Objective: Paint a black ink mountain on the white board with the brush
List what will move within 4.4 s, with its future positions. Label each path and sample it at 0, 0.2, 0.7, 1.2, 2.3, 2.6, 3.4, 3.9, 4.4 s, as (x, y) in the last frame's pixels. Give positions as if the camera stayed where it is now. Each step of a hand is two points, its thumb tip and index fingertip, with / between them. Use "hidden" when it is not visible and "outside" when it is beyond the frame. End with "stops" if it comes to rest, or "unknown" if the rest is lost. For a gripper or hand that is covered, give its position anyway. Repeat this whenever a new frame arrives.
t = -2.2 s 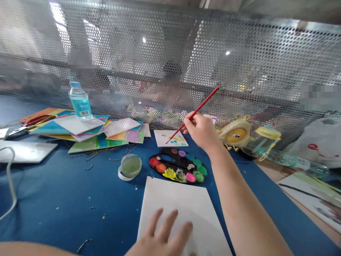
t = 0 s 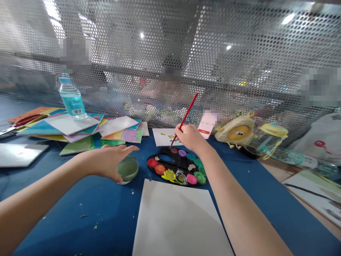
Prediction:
red-handled paintbrush: (184, 119) (184, 120) (183, 121) (184, 121) (180, 125) (178, 126) (178, 126) (178, 125) (175, 125)
right hand: (171, 129)/(173, 133) (170, 130)/(173, 133) (170, 130)/(173, 134) (169, 130)/(173, 136) (168, 134)/(171, 141) stops

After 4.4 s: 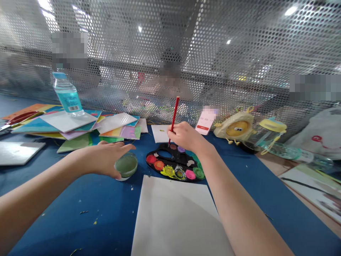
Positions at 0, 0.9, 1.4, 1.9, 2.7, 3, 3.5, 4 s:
red-handled paintbrush: (174, 121) (175, 118) (174, 119) (176, 119) (179, 119) (191, 112) (207, 110) hidden
left hand: (120, 176)/(134, 147) (119, 172)/(135, 146) (117, 165)/(135, 146) (119, 169)/(135, 146) (126, 229)/(160, 196) (142, 254)/(168, 249) outside outside
right hand: (166, 132)/(170, 137) (164, 128)/(168, 132) (163, 129)/(167, 133) (163, 129)/(168, 135) (165, 128)/(173, 136) (173, 117)/(174, 125) (195, 101)/(188, 109) unknown

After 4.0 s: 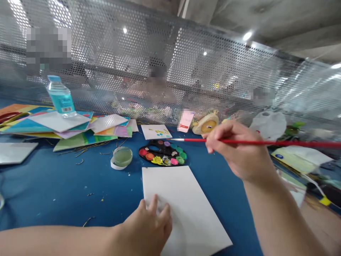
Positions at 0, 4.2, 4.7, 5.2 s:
red-handled paintbrush: (256, 143) hidden hidden (232, 187)

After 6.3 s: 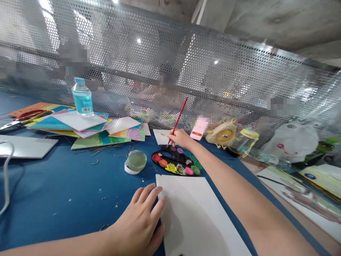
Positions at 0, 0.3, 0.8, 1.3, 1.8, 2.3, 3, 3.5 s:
red-handled paintbrush: (177, 121) (179, 121) (180, 122) (181, 125) (182, 122) (184, 125) (189, 128) (194, 128)
left hand: (157, 223)/(166, 204) (157, 223)/(166, 203) (156, 222)/(167, 205) (157, 222)/(166, 204) (162, 229)/(167, 192) (164, 225)/(165, 194) (166, 226)/(165, 197) (165, 227)/(165, 199)
right hand: (165, 136)/(165, 136) (166, 136)/(166, 136) (167, 138)/(167, 137) (168, 138)/(167, 137) (169, 138)/(169, 135) (171, 139)/(171, 136) (174, 140)/(173, 138) (177, 137)/(177, 136)

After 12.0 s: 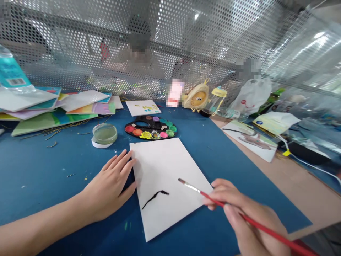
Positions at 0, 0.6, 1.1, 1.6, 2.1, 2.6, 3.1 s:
red-handled paintbrush: (245, 218) (240, 198) (236, 195) (235, 189) (237, 187) (241, 184) (228, 127)
right hand: (221, 200)/(210, 198) (196, 192)/(204, 198) (193, 189)/(200, 195) (194, 182)/(200, 191) (198, 179)/(203, 193) (203, 175)/(207, 189) (164, 135)/(167, 139)

